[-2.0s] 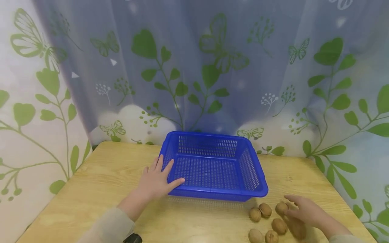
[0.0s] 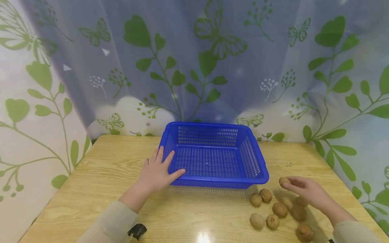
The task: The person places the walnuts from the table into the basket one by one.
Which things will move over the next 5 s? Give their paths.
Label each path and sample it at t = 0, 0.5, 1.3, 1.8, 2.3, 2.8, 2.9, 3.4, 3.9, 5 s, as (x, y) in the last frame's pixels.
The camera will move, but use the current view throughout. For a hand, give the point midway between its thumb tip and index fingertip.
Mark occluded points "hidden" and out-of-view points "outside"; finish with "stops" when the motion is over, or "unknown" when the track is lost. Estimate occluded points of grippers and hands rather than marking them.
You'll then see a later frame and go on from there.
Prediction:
small brown walnut: (284, 182) (285, 178) (281, 167) (268, 157) (252, 146) (237, 138) (235, 137) (219, 126) (205, 127) (188, 140)
right hand: (280, 178) (281, 175) (278, 164) (265, 154) (250, 144) (235, 138) (232, 137) (218, 127) (205, 127) (190, 140)

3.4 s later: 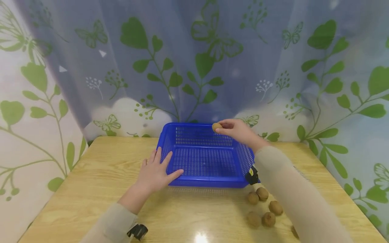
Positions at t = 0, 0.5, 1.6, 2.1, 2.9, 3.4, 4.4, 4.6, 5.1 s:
small brown walnut: (216, 127) (203, 127) (186, 141) (176, 153) stops
right hand: (215, 127) (202, 128) (188, 141) (196, 132) (228, 138) (240, 143) (269, 160) (276, 165) (290, 180)

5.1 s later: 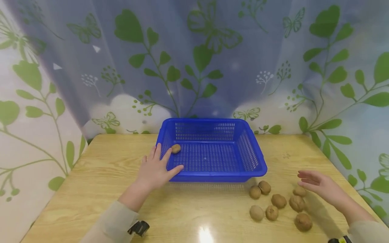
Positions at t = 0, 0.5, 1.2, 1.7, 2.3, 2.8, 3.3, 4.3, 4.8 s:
small pale oval walnut: (300, 192) (300, 192) (299, 191) (302, 180) (298, 175) (292, 169) (288, 166) (276, 156) (270, 155)
right hand: (292, 174) (295, 184) (294, 187) (296, 176) (291, 169) (286, 164) (281, 160) (272, 152) (266, 150)

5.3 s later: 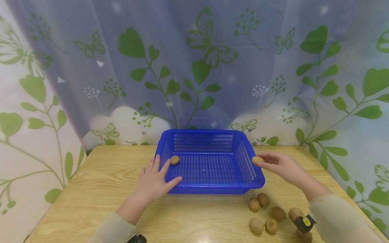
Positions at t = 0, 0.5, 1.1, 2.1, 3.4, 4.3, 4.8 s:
small pale oval walnut: (258, 161) (244, 153) (226, 142) (202, 141) (183, 164) stops
right hand: (254, 156) (241, 150) (222, 140) (200, 139) (222, 135) (258, 155) (276, 171)

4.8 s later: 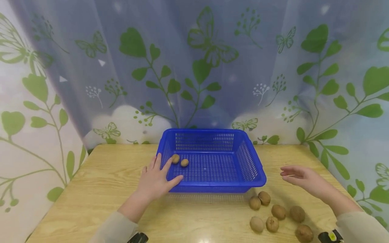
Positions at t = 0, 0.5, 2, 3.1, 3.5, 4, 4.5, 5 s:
larger brown walnut: (279, 212) (279, 212) (283, 205) (282, 192) (284, 189) (280, 182) (276, 172) (260, 164)
right hand: (277, 169) (286, 188) (275, 201) (275, 185) (277, 182) (274, 176) (270, 167) (255, 160)

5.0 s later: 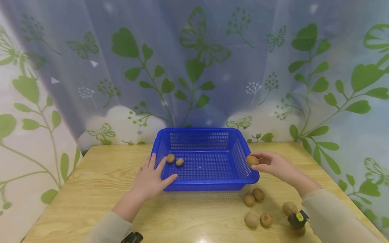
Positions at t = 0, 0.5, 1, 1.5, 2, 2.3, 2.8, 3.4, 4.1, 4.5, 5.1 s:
larger brown walnut: (252, 161) (231, 150) (217, 142) (204, 136) (195, 141) (191, 140) (179, 151) stops
right hand: (248, 158) (227, 148) (215, 141) (202, 136) (194, 141) (191, 140) (191, 137) (224, 138) (252, 155) (261, 162) (276, 176)

